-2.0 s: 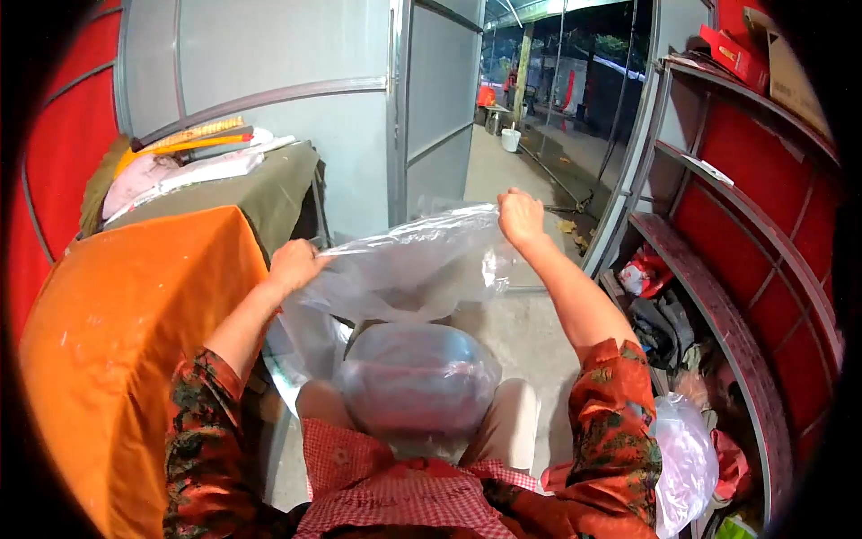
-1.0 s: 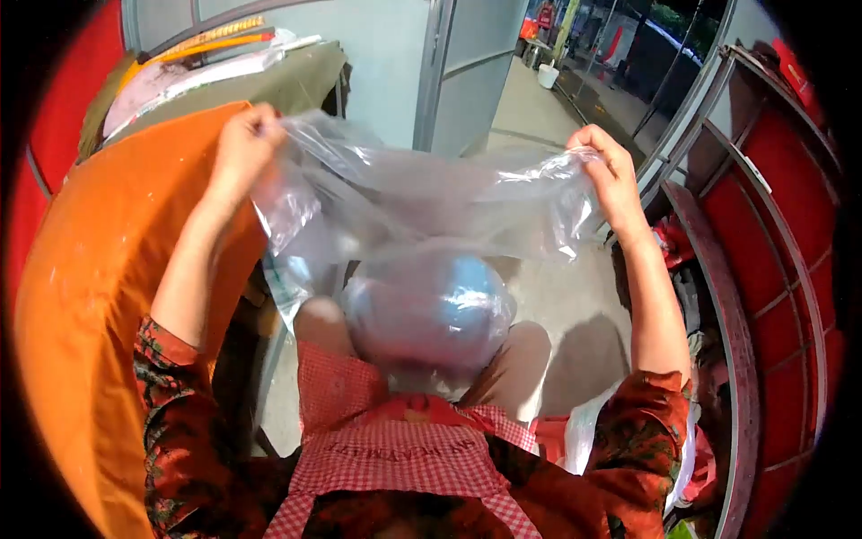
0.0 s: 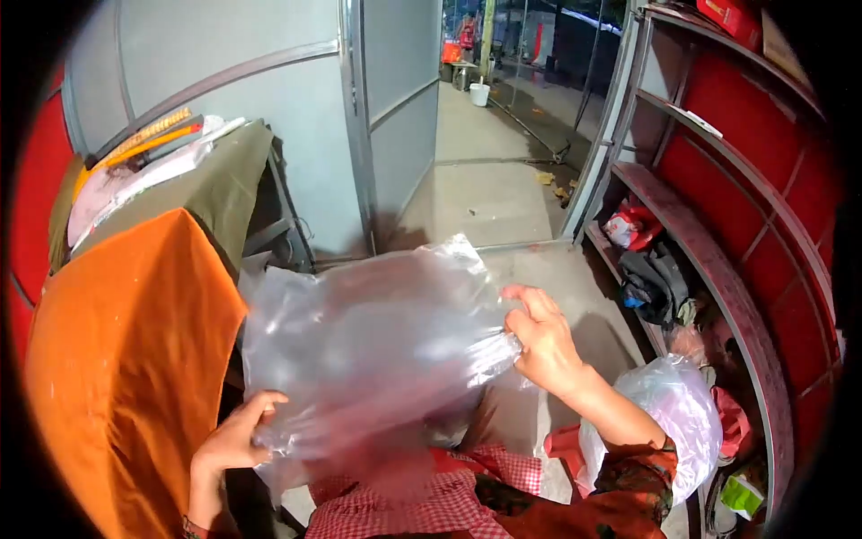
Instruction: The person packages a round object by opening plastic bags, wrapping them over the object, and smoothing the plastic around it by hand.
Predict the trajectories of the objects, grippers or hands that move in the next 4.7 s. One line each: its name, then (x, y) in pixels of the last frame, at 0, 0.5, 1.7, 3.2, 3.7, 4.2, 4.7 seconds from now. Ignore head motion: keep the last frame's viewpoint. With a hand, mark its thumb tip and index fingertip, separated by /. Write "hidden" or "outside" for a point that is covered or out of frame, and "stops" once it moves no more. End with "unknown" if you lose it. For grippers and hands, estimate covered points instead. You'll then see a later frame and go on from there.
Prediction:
clear plastic bag: (380, 348) (387, 356) (405, 420) (405, 371) (414, 359) stops
left hand: (272, 454)/(282, 407) (268, 432)/(269, 419) (304, 455)/(316, 421) (311, 335)/(308, 317) (411, 361)/(422, 351) (416, 373)/(425, 340) (410, 391)/(426, 346)
right hand: (518, 337)/(515, 324) (500, 376)/(497, 347) (518, 421)/(500, 411) (469, 334)/(469, 330) (471, 319)/(470, 313) (468, 318)/(464, 316) (488, 307)/(484, 299)

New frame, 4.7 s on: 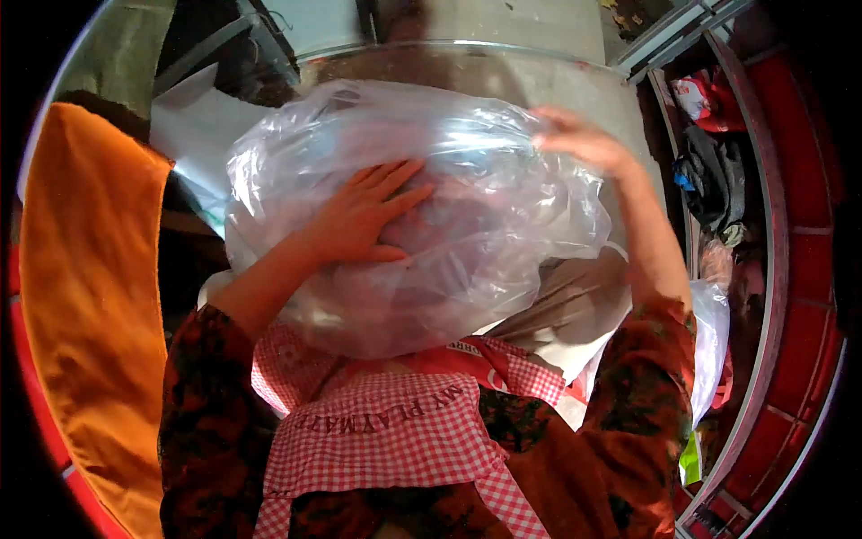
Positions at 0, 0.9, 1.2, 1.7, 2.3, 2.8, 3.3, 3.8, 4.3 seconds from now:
clear plastic bag: (408, 216) (401, 215) (410, 220) (396, 212) (396, 212) (400, 209) (384, 200) (377, 178) (369, 207)
left hand: (399, 254)/(429, 186) (401, 254)/(423, 185) (401, 257)/(421, 185) (408, 263)/(427, 188) (410, 267)/(427, 192) (410, 263)/(426, 188) (409, 242)/(429, 180) (406, 250)/(426, 181) (348, 225)/(348, 200)
right hand: (541, 138)/(533, 120) (499, 308)/(500, 296) (505, 322)/(492, 298) (511, 295)/(498, 276) (531, 256)/(527, 247) (476, 196)/(465, 155) (432, 141)/(434, 149) (496, 80)/(491, 81) (402, 135)/(417, 106)

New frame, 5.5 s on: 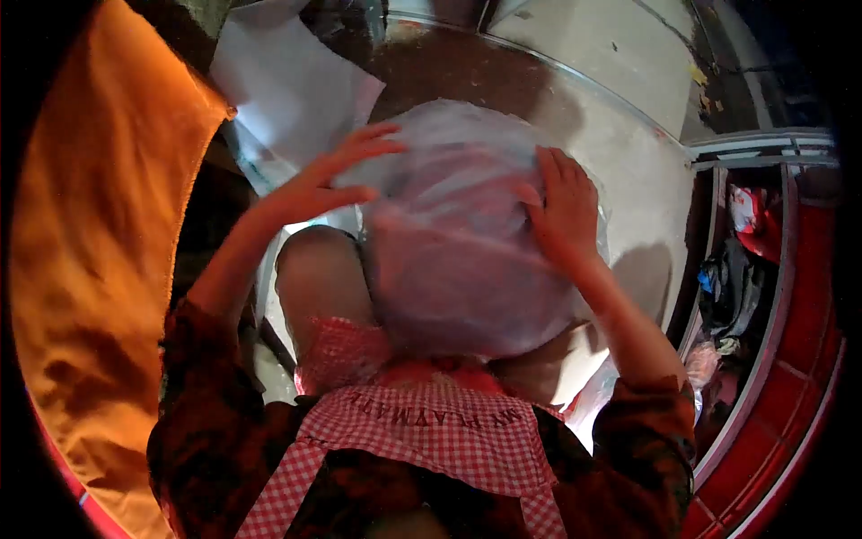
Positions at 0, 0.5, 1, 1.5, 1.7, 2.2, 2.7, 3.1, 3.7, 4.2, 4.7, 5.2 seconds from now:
clear plastic bag: (465, 229) (467, 211) (491, 273) (513, 286) (506, 281) (484, 273) (472, 326) (467, 326) (498, 325) stops
clear plastic bag: hidden hidden hidden hidden hidden hidden hidden hidden (286, 168) (259, 269) (234, 352) (297, 356)
left hand: (378, 193)/(400, 148) (418, 162)/(422, 157) (399, 153)/(402, 141) (488, 279)/(518, 222) (483, 280)/(513, 226) (478, 255)/(506, 204) (481, 263)/(505, 207) (486, 274)/(506, 212) (261, 101)/(250, 107) (337, 313)/(331, 317) (248, 366)/(250, 381) (404, 429)/(392, 424)
right hand: (525, 185)/(543, 150) (525, 188)/(540, 148) (530, 191)/(548, 158) (570, 175)/(557, 174) (572, 205)/(564, 205) (498, 317)/(507, 291) (599, 268)/(603, 257) (532, 217)/(551, 185) (535, 219)/(558, 186) (541, 222)/(562, 192) (538, 220)/(558, 190) (377, 353)/(389, 340)

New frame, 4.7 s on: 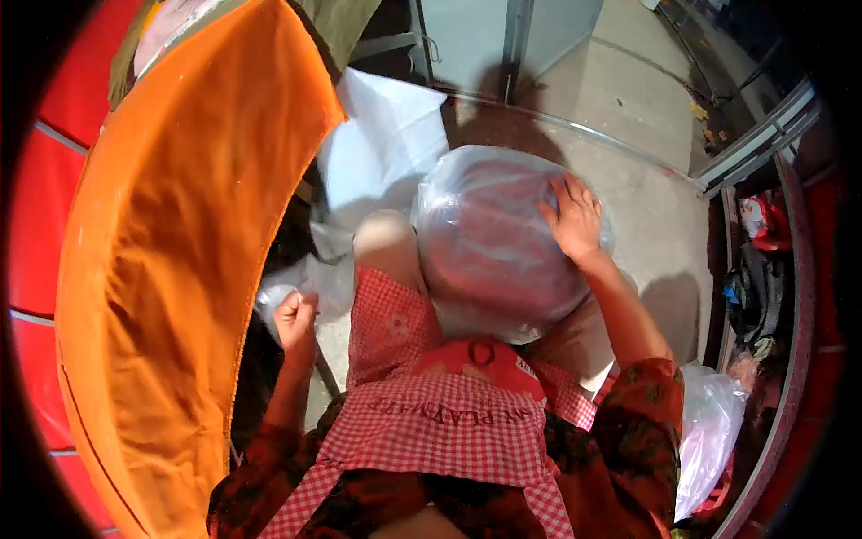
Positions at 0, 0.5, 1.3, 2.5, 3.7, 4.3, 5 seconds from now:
clear plastic bag: (307, 283) (363, 281) (365, 276) (381, 269) (462, 198) (444, 135) (506, 147)
left hand: (315, 298)/(312, 314) (444, 368)/(433, 364) (404, 298)/(421, 291) (436, 298)/(427, 292) (296, 234)/(282, 215) outside (315, 189)/(326, 183)
right hand: (546, 206)/(557, 184) (428, 279)/(438, 276) (444, 283)/(454, 227) (444, 276)/(442, 286) (686, 64)/(702, 97) (639, 74)/(636, 68) (648, 159)/(643, 147)

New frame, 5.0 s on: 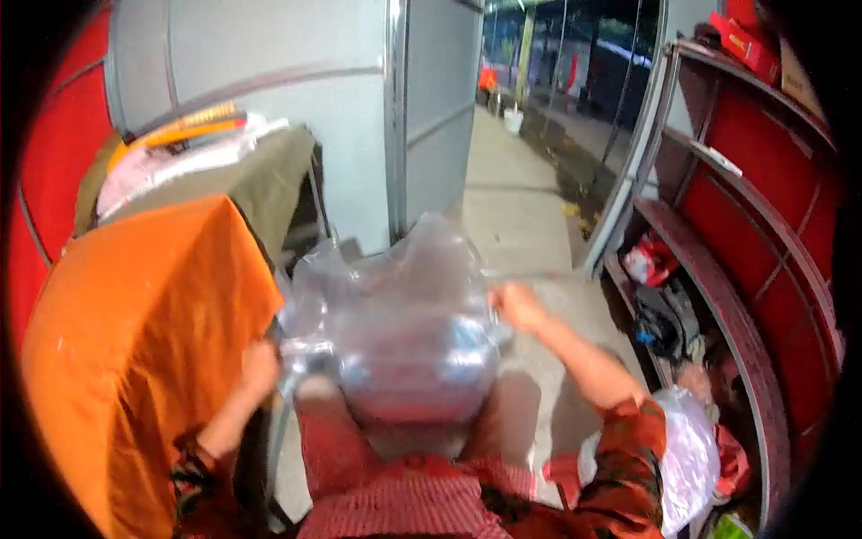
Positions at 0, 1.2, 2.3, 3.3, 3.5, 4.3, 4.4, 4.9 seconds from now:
clear plastic bag: (388, 307) (381, 341) (389, 381) (397, 438) (406, 453) (423, 380) (422, 378) (426, 370)
left hand: (265, 352)/(273, 348) (274, 369)/(265, 354) (276, 405)/(267, 398) (311, 437)/(327, 422) (339, 461)/(351, 459) (346, 334)/(346, 338) (346, 333)/(347, 333) (351, 306)/(356, 296)
right hand: (489, 280)/(485, 273) (484, 368)/(490, 354) (523, 380)/(524, 365) (493, 452)/(483, 450) (489, 467)/(484, 467) (498, 349)/(496, 347) (497, 346)/(497, 345) (500, 354)/(496, 357)

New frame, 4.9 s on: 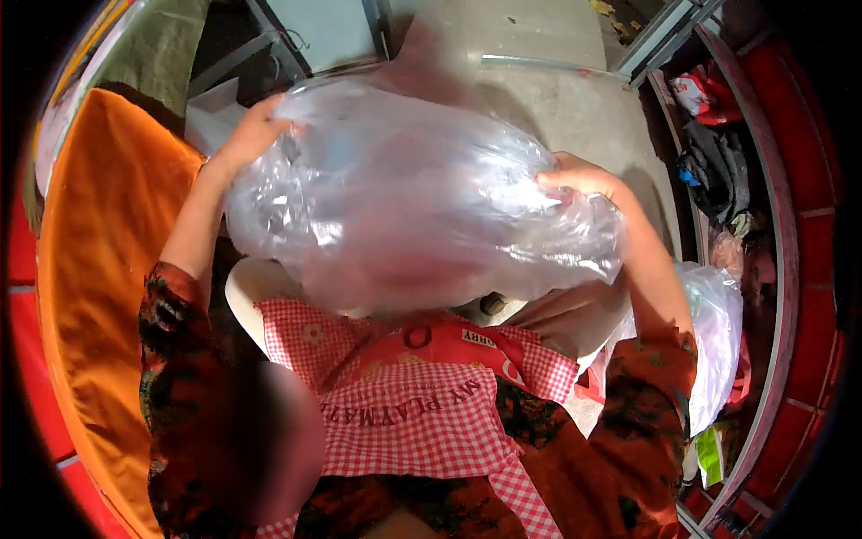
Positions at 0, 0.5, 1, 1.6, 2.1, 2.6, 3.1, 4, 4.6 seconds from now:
clear plastic bag: (418, 199) (418, 208) (400, 294) (418, 207) (419, 210) (418, 205) (417, 207) (392, 202) (387, 183)
left hand: (295, 124)/(302, 105) (194, 223)/(209, 190) (268, 260)/(286, 246) (296, 155)/(293, 132) (449, 217)/(467, 185) (451, 238)/(472, 190) (453, 240)/(477, 193) (447, 235)/(469, 189) (434, 233)/(453, 193)
right hand: (533, 176)/(525, 176) (608, 221)/(611, 184) (539, 279)/(536, 267) (510, 152)/(515, 154) (513, 156)/(515, 155) (515, 157)/(518, 160) (519, 164)/(523, 158) (533, 234)/(526, 241) (465, 187)/(450, 161)

